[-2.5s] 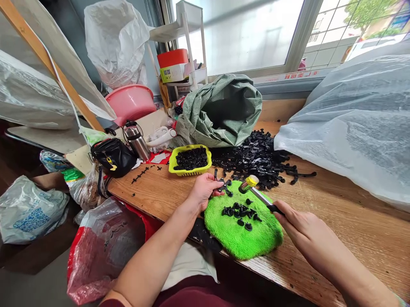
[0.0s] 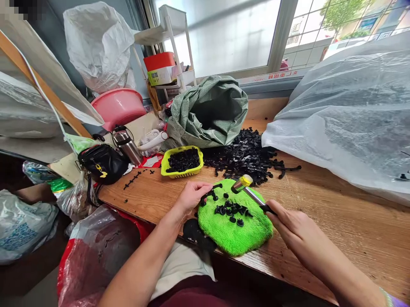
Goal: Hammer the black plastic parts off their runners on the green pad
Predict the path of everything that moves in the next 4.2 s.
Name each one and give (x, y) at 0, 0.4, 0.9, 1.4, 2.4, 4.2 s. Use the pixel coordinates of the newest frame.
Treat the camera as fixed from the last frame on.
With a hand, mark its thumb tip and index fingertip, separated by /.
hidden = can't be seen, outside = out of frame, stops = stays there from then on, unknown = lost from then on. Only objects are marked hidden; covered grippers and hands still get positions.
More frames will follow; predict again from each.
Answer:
small mallet with yellow and black head: (255, 198) (239, 202) hidden hidden (249, 197) (301, 221)
black plastic runner with parts: (211, 193) (205, 194) (210, 200) (212, 199) (212, 200) (216, 201)
left hand: (216, 188)/(217, 190) (210, 188)/(211, 189) (215, 195)/(217, 195) (216, 194)/(218, 198) (216, 195)/(218, 196) (219, 212)/(215, 203)
right hand: (265, 211)/(264, 218) (253, 211)/(250, 216) unknown

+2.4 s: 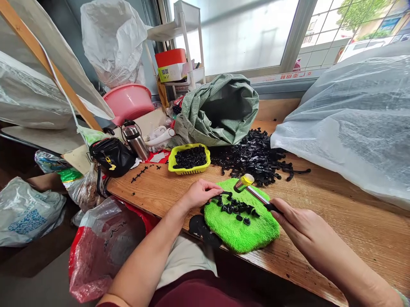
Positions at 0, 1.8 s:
small mallet with yellow and black head: (259, 197) (311, 224)
left hand: (223, 193)/(225, 194) (226, 210)/(222, 201)
right hand: (273, 209)/(270, 215) (322, 244)/(315, 254)

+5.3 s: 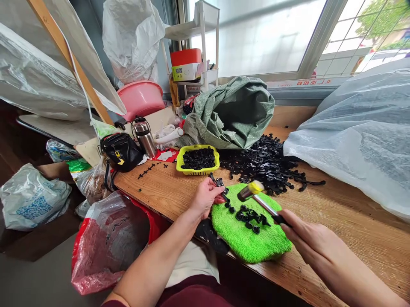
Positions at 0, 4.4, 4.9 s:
black plastic runner with parts: (222, 190) (225, 205) (225, 206)
left hand: (228, 186)/(218, 186) (228, 205)/(220, 203) (226, 204)/(220, 205)

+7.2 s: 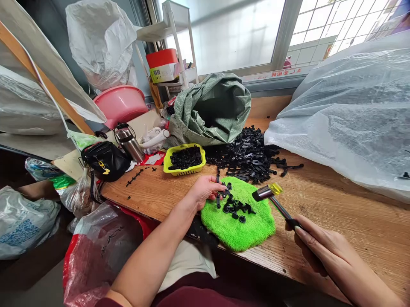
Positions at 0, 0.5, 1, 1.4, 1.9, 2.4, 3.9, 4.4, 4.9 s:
small mallet with yellow and black head: hidden (270, 198) (266, 199) (263, 199) (253, 203) (249, 201) hidden (252, 209) (259, 202)
black plastic runner with parts: (221, 189) (221, 189) (221, 189) (221, 190) (220, 190) (220, 189) (215, 218) (216, 215) (218, 215)
left hand: (228, 189)/(222, 185) (229, 188)/(218, 183) (227, 189)/(220, 185) (229, 189)/(220, 185) (229, 189)/(218, 183) (229, 189)/(218, 183) (217, 208)/(221, 205) stops

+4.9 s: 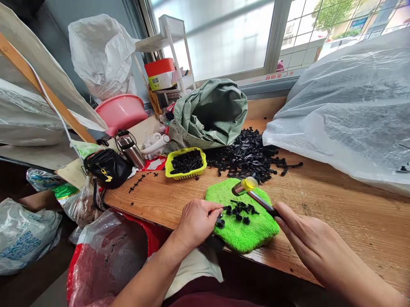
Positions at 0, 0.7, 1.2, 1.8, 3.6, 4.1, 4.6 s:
small mallet with yellow and black head: (260, 201) (264, 197) (268, 208) (267, 211) hidden hidden (339, 230)
black plastic runner with parts: (221, 217) (219, 216) (219, 218) (220, 217) (194, 185) (201, 185) (196, 183)
left hand: (219, 210)/(224, 207) (219, 207)/(223, 207) (219, 208)/(224, 207) (218, 208)/(223, 208) (202, 192)/(193, 192) (195, 184)/(198, 185) (199, 188)/(202, 188)
right hand: (275, 221)/(267, 226) (282, 213)/(277, 218) (286, 223)/(277, 224) (285, 226)/(274, 224) unknown

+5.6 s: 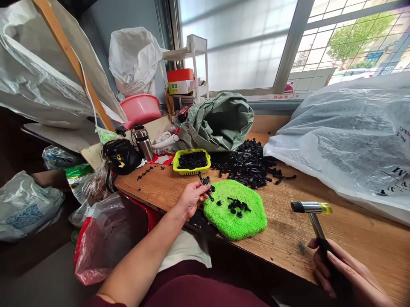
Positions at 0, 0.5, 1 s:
small mallet with yellow and black head: (318, 229) (299, 221) (280, 214)

